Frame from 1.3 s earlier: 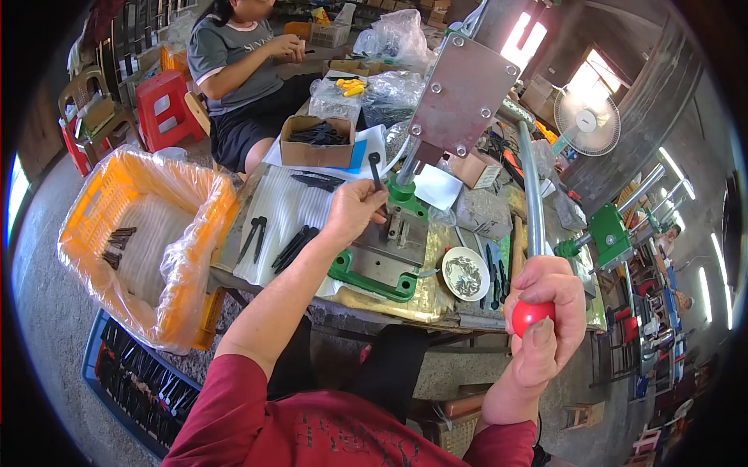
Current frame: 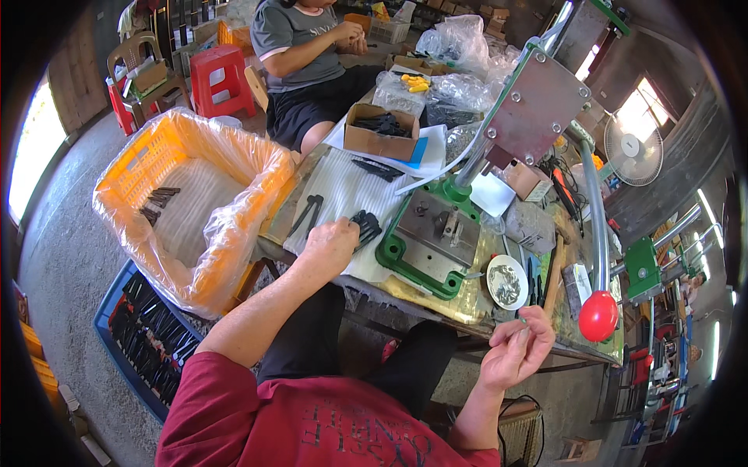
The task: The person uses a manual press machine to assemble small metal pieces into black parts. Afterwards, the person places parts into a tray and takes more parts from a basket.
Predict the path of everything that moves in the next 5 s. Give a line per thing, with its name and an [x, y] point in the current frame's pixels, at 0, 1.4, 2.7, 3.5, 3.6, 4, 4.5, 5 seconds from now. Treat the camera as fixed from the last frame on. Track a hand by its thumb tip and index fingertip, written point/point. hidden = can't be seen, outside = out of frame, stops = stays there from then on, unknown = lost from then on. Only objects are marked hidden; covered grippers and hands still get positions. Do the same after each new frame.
black compass-like part: hidden [378, 182] [401, 285] [393, 289] stops
left hand: [349, 241]/[348, 238] [366, 178]/[370, 176] [414, 297]/[416, 295] [402, 299]/[401, 299] stops
right hand: [528, 330]/[534, 317] [488, 327]/[494, 320] [425, 316]/[419, 317] [508, 287]/[510, 284] [508, 287]/[509, 284] [512, 284]/[513, 281] [508, 287]/[508, 285] [518, 281]/[519, 278]

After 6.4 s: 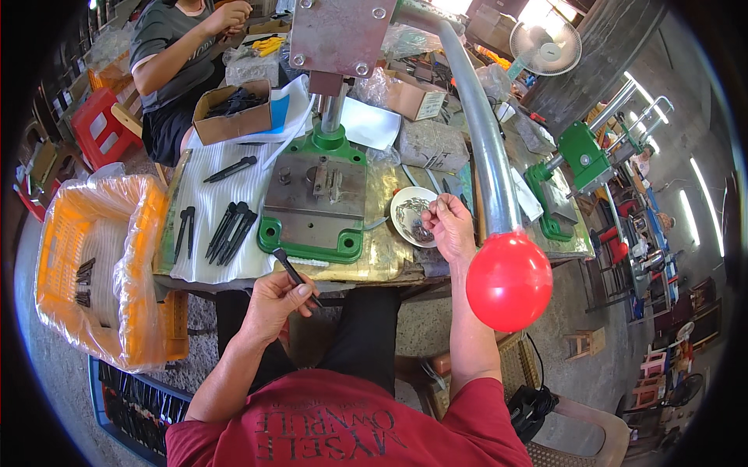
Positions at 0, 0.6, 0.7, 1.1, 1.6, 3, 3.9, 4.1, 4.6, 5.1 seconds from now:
black compass-like part: [296, 277] [332, 256] [337, 253] [325, 257] [317, 263] [325, 283] [285, 272] [284, 276] [279, 274] [279, 270]
small metal pin: [450, 210] [386, 242] [364, 261] hidden hidden hidden [317, 290] [316, 292] [311, 292] [307, 291]
left hand: [309, 287]/[313, 285] [343, 269]/[349, 268] [350, 267]/[355, 267] [339, 271]/[343, 272] [330, 281]/[333, 276] [319, 294]/[318, 287] [293, 276]/[301, 269] [298, 281]/[303, 273] [293, 280]/[296, 272] [292, 275]/[296, 268]
right hand: [442, 200]/[440, 201] [391, 240]/[390, 243] [372, 253]/[372, 255] [347, 269]/[348, 268] [339, 275]/[341, 275] [334, 288]/[338, 293] [334, 287]/[331, 291] [333, 288]/[330, 293] [328, 286]/[325, 288] [327, 283]/[325, 288]

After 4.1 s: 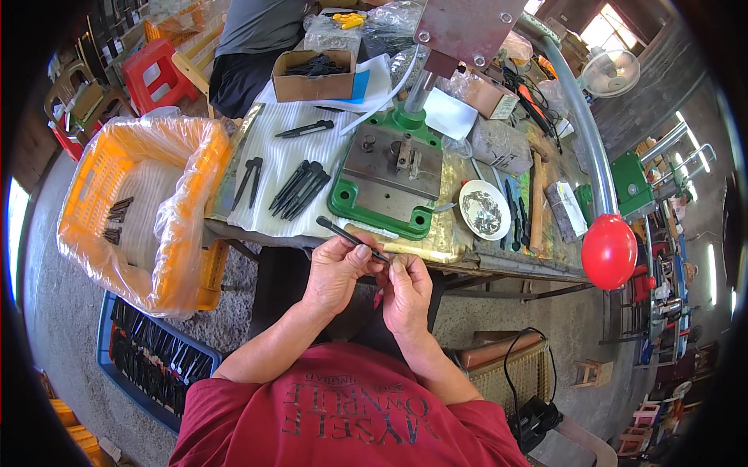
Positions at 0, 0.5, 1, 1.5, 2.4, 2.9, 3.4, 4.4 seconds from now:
metal press lever with red knob: [597, 159] [597, 159] [597, 159] [597, 159] [597, 159] [597, 159] [597, 159] [587, 131]
black compass-like part: [352, 239] [347, 236] [347, 233] [355, 202] [389, 121] [387, 121] [399, 127] [405, 129]
left hand: [365, 247]/[371, 240] [362, 245]/[365, 238] [361, 239]/[365, 234] [367, 203]/[371, 201] [397, 129]/[397, 127] [395, 128]/[395, 126] [400, 131]/[398, 127] [406, 135]/[402, 129]
right hand: [398, 260]/[393, 264] [393, 257]/[389, 259] [392, 254]/[388, 259] [403, 244]/[398, 250] [413, 262]/[406, 266] [414, 265]/[408, 269] [415, 265]/[409, 268] [580, 252]/[598, 233]

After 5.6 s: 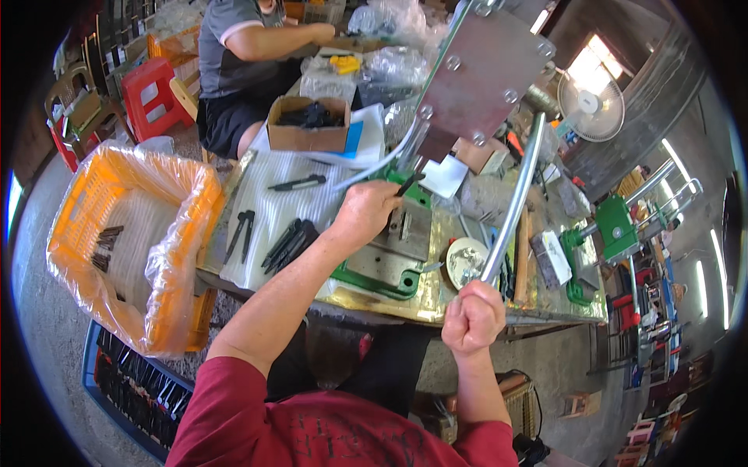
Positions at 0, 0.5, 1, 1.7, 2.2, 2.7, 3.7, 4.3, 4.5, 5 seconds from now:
metal press lever with red knob: [517, 210] [546, 209] [567, 216] [544, 207] [548, 216] [564, 212] [572, 222] stops
black compass-like part: [399, 195] [395, 190] [398, 191] [396, 188] [374, 174] [341, 179] [284, 244] hidden hidden hidden
black compass-like part: hidden hidden hidden hidden hidden hidden hidden [302, 182] [304, 182] [354, 292]
left hand: [398, 201]/[392, 195] [397, 200]/[392, 195] [399, 201]/[393, 194] [394, 196]/[392, 191] [384, 186]/[382, 188] [355, 187]/[357, 188] [288, 245]/[280, 237] [291, 183]/[293, 179] [291, 185]/[292, 181] [337, 303]/[335, 295]
right hand: [450, 297]/[460, 303] [527, 320]/[538, 318] [568, 323]/[575, 319] [512, 318]/[527, 320] [523, 330]/[535, 318] [552, 351]/[580, 301] [501, 336]/[514, 318] [447, 330]/[457, 316] [435, 328]/[446, 314] [396, 327]/[397, 304]

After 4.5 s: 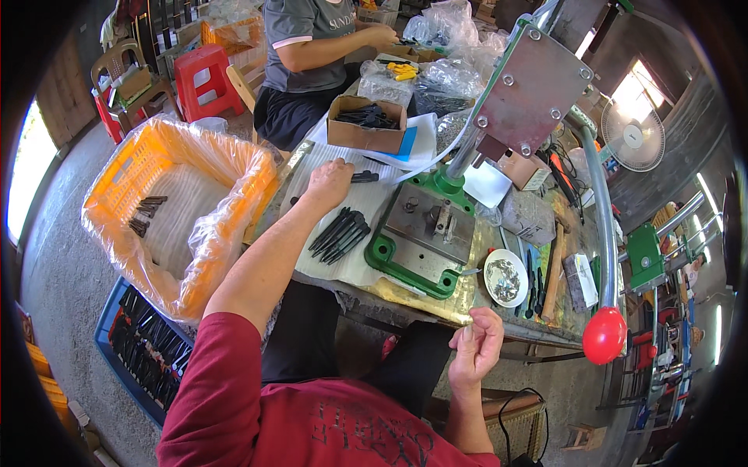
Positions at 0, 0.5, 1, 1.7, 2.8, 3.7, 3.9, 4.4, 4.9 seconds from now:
black compass-like part: [356, 177] [397, 284] [409, 327] [388, 331] [399, 294] [394, 284] [394, 285] [394, 281] [401, 224]
left hand: [344, 179]/[346, 175] [379, 292]/[378, 285] [400, 338]/[399, 331] [392, 339]/[388, 334] [407, 306]/[413, 298] [402, 291]/[410, 289] [402, 294]/[410, 290] [402, 288]/[409, 287] [414, 232]/[416, 230]
right hand: [468, 328]/[480, 316] [432, 322]/[435, 302] [417, 334]/[420, 323] [504, 278]/[505, 277] [488, 293]/[497, 285] [423, 314]/[435, 308] [423, 313]/[436, 309] [425, 307]/[438, 301] [442, 313]/[443, 308]

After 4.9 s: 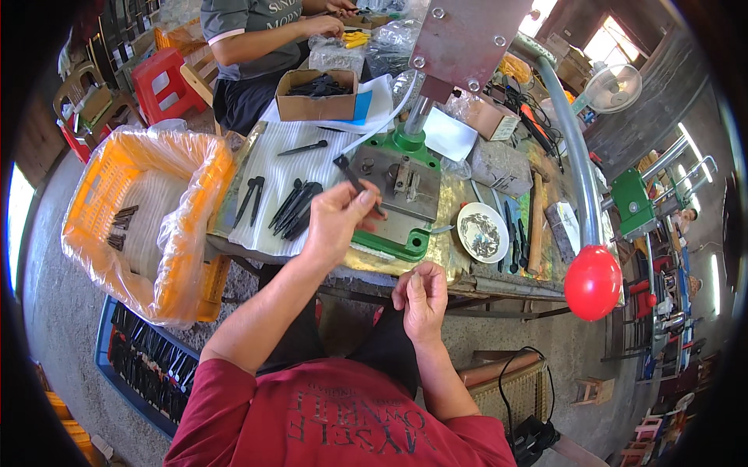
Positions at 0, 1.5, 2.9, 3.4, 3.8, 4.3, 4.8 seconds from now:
metal press lever with red knob: [584, 181] [584, 181] [523, 160] [584, 149] [571, 159] [546, 158] [575, 151]
black compass-like part: [359, 187] [403, 146] [408, 151] [408, 150] [409, 150] [401, 149] [368, 132]
left hand: [373, 193]/[376, 190] [404, 153]/[403, 149] [408, 161]/[404, 156] [408, 159]/[404, 153] [403, 158]/[398, 153] [405, 157]/[400, 151] [380, 137]/[382, 139]
right hand: [416, 276]/[417, 270] [514, 266]/[512, 259] [459, 252]/[468, 255] [611, 247]/[600, 249] [513, 266]/[526, 262] [508, 269]/[524, 263] [593, 307]/[582, 251]

